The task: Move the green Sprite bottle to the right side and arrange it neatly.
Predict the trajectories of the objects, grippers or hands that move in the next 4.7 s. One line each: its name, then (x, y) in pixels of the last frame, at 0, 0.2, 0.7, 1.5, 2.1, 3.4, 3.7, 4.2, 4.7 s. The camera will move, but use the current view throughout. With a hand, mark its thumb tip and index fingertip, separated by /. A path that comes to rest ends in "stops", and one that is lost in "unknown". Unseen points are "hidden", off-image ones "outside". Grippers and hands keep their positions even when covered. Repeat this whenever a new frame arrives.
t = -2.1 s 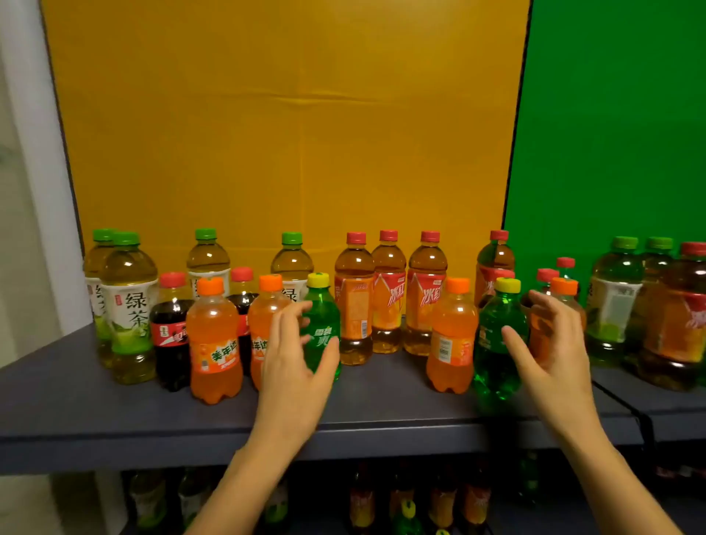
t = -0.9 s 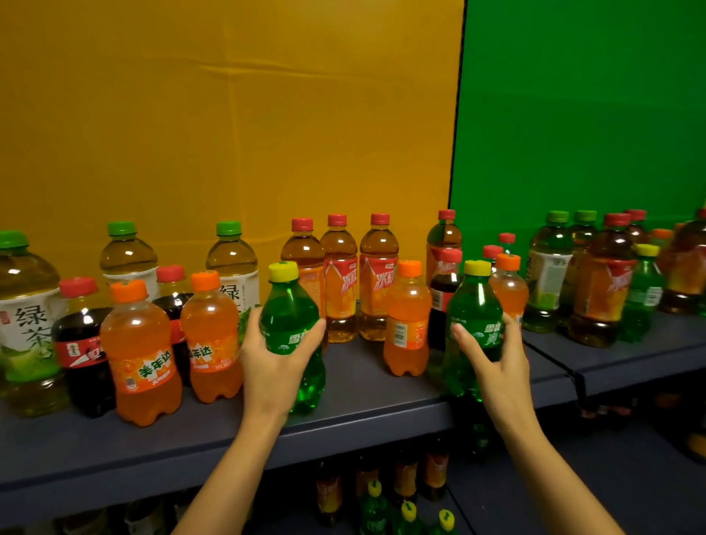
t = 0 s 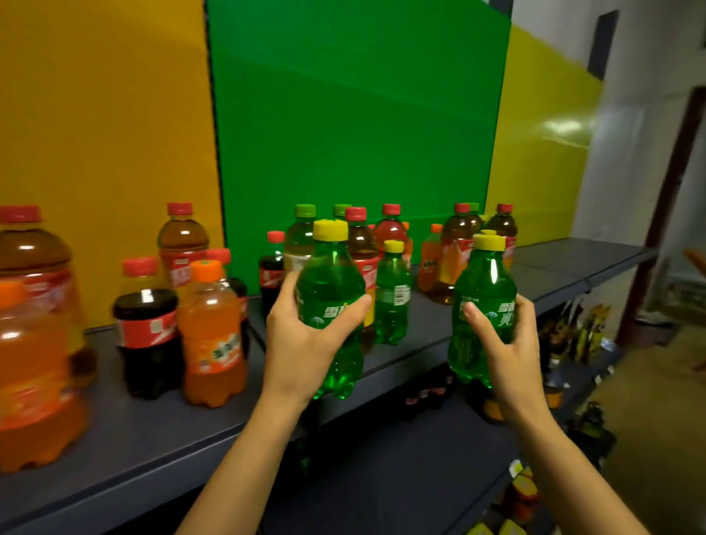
green Sprite bottle: (331, 309) (418, 292) (514, 272) (540, 256) (527, 244) (489, 246) stops
green Sprite bottle: (483, 311) (523, 298) (566, 265) (567, 242) (526, 237) (499, 244) stops
left hand: (370, 303)/(347, 271) (453, 288)/(428, 262) (542, 267)/(519, 251) (563, 252)/(545, 241) (544, 236)/(522, 229) (501, 258)/(483, 243) (536, 255)/(535, 253) (490, 288)/(495, 281) (410, 308)/(379, 290)
right hand: (471, 311)/(491, 286) (512, 295)/(528, 275) (556, 262)/(571, 249) (557, 238)/(568, 232) (527, 233)/(519, 224) (500, 254)/(504, 236) (538, 238)/(540, 225) (534, 268)/(528, 242) (479, 284)/(493, 248)

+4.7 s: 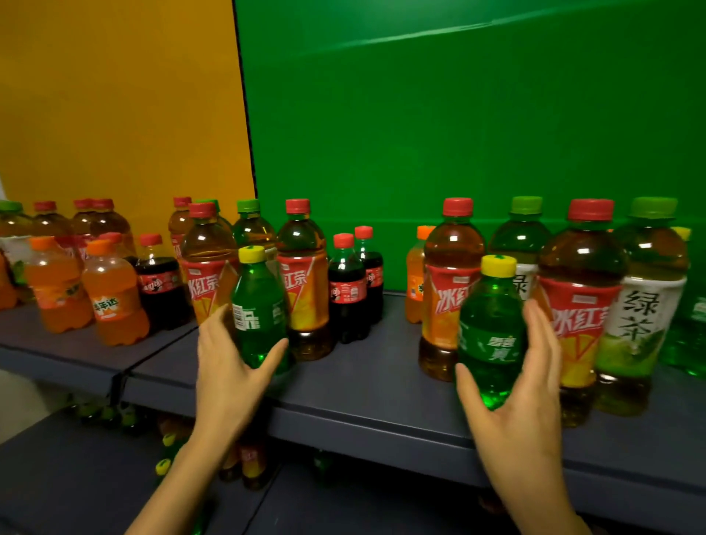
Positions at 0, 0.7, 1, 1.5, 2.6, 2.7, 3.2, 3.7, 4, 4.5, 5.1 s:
green Sprite bottle: (260, 311) (282, 322) (348, 297) outside outside outside outside outside outside outside outside
green Sprite bottle: (493, 336) (480, 344) (506, 351) outside outside outside outside outside outside outside outside
left hand: (286, 343)/(233, 303) (318, 338)/(271, 294) (390, 334)/(353, 267) outside outside outside outside outside outside outside outside
right hand: (459, 363)/(521, 300) (430, 367)/(503, 306) (450, 390)/(522, 308) outside outside outside outside outside outside outside outside

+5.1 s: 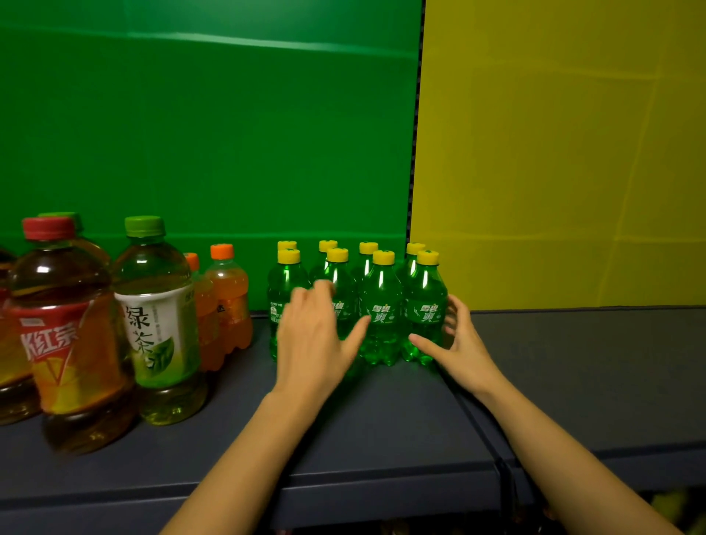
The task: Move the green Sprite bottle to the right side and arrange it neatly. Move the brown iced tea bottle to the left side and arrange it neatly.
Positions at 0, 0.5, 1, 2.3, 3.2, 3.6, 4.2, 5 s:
brown iced tea bottle: (11, 342) (11, 342) (11, 342) (11, 342) (9, 320) outside outside hidden
brown iced tea bottle: (66, 334) (66, 334) (66, 334) (66, 334) (82, 338) (31, 349) outside outside
left hand: (370, 309)/(331, 289) (330, 317)/(270, 280) (321, 323)/(279, 281) outside (28, 352)/(3, 307) outside outside unknown
right hand: (408, 337)/(442, 289) (391, 334)/(428, 285) (388, 329)/(424, 286) (180, 347)/(166, 333) (8, 393)/(106, 326) outside/(46, 336) outside unknown

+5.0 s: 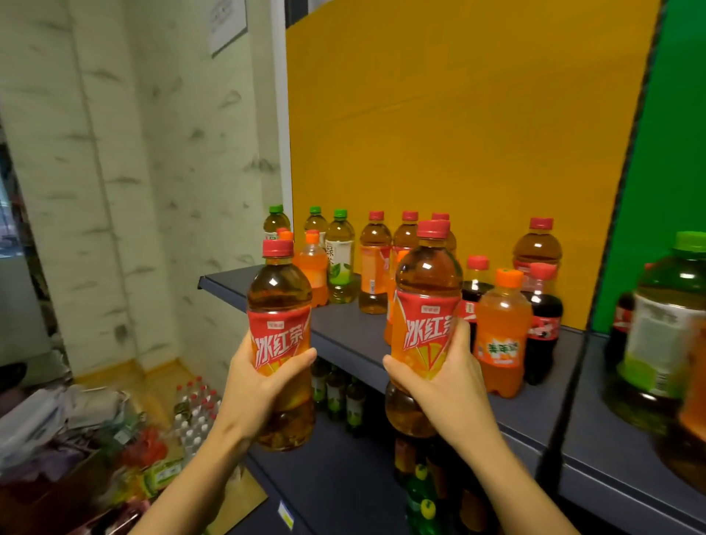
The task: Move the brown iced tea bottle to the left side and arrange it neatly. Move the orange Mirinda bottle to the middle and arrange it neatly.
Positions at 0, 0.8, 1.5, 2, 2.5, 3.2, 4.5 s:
brown iced tea bottle: (280, 342) (307, 275) (372, 285) (391, 282) stops
brown iced tea bottle: (425, 329) (350, 272) (375, 272) (383, 271) (382, 269) (382, 269) hidden
orange Mirinda bottle: (393, 314) (393, 314) (393, 314) (393, 314) (393, 314) (405, 301) (581, 352)
orange Mirinda bottle: (502, 333) (502, 333) (502, 333) (502, 333) (502, 333) (502, 332) outside
left hand: (316, 360)/(296, 324) (310, 273)/(310, 255) (346, 280)/(345, 257) (348, 282)/(355, 261) (338, 281)/(341, 257) (425, 313)/(418, 285) (640, 385)/(634, 337)
right hand: (380, 358)/(428, 308) (319, 288)/(364, 255) (348, 276)/(398, 266) (361, 276)/(402, 266) (342, 308)/(371, 279) (467, 336)/(528, 312) outside

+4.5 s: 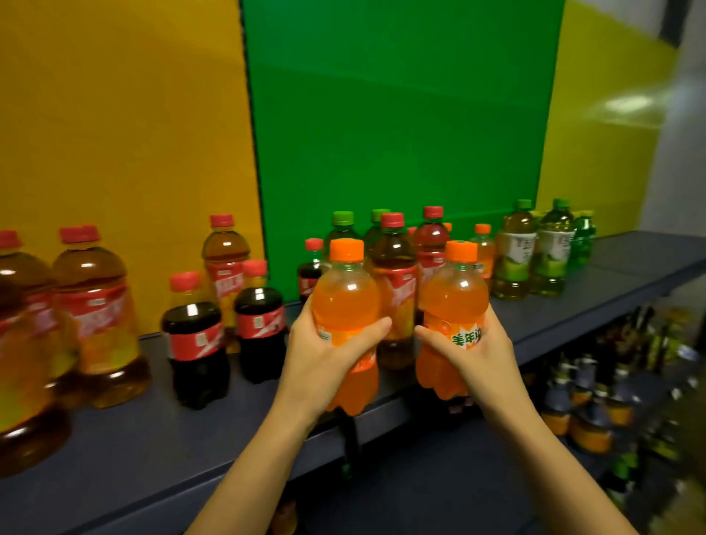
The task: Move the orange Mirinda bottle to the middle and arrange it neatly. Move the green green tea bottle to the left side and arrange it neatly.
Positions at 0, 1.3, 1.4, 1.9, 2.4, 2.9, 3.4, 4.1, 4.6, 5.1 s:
orange Mirinda bottle: (347, 325) (481, 274) (478, 273) (462, 270) (463, 271) (463, 271) (463, 271) (463, 271) hidden hidden
orange Mirinda bottle: (453, 320) (486, 287) (478, 288) (439, 288) (419, 289) (419, 289) (419, 289) (419, 289) (419, 289) hidden
green tea bottle: (515, 249) (515, 249) (515, 249) (515, 249) (515, 249) (516, 248) (533, 249) (529, 244) (381, 375) hidden
green tea bottle: (554, 247) (554, 247) (554, 247) (554, 247) (554, 247) (551, 246) (571, 249) (580, 240) (475, 286) (252, 393)
left hand: (399, 327)/(364, 296) (506, 274)/(478, 257) (502, 274)/(472, 255) (481, 267)/(449, 259) (562, 258)/(548, 230) (531, 253)/(503, 230) (555, 257)/(522, 241) (554, 245)/(514, 226) (410, 354)/(345, 338) unknown
right hand: (414, 329)/(442, 291) (509, 274)/(521, 255) (512, 274)/(516, 254) (506, 276)/(521, 243) (564, 240)/(583, 217) (537, 261)/(543, 245) (553, 261)/(563, 246) (573, 258)/(547, 238) (473, 312)/(430, 277) (238, 452)/(205, 364)

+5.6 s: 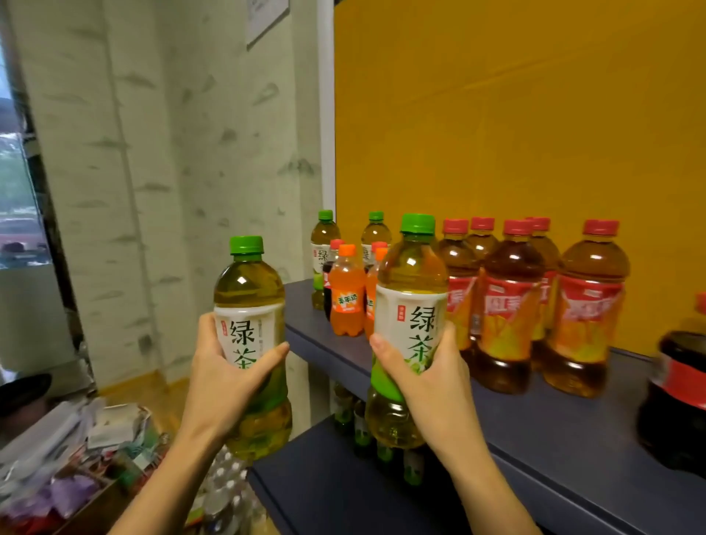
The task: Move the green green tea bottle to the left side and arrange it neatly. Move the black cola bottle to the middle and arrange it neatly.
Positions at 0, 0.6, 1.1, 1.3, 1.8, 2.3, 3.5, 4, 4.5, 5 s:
green tea bottle: (252, 345) (236, 287) (261, 257) (274, 256) (298, 255) (284, 249) stops
green tea bottle: (407, 330) (309, 279) (292, 268) (296, 264) (292, 259) (284, 255) stops
black cola bottle: (331, 278) (331, 278) (331, 278) (331, 278) (331, 278) (331, 278) (331, 276) (320, 244) (305, 187) (325, 201)
black cola bottle: hidden (374, 271) (374, 271) (374, 271) (374, 271) (374, 271) (371, 270) (348, 225) (332, 176) (364, 201)
left hand: (297, 345)/(252, 315) (260, 285)/(233, 265) (277, 259)/(261, 245) (285, 259)/(277, 246) (305, 258)/(302, 246) (269, 248)/(262, 236) (341, 277)/(337, 255) (332, 250)/(322, 224) (313, 188)/(315, 166) (330, 200)/(346, 176)
right hand: (377, 346)/(408, 308) (282, 287)/(312, 270) (272, 273)/(306, 254) (278, 270)/(312, 253) (275, 263)/(311, 254) (293, 250)/(300, 239) (366, 275)/(385, 250) (345, 226)/(371, 194) (330, 169)/(363, 137) (358, 179)/(404, 135)

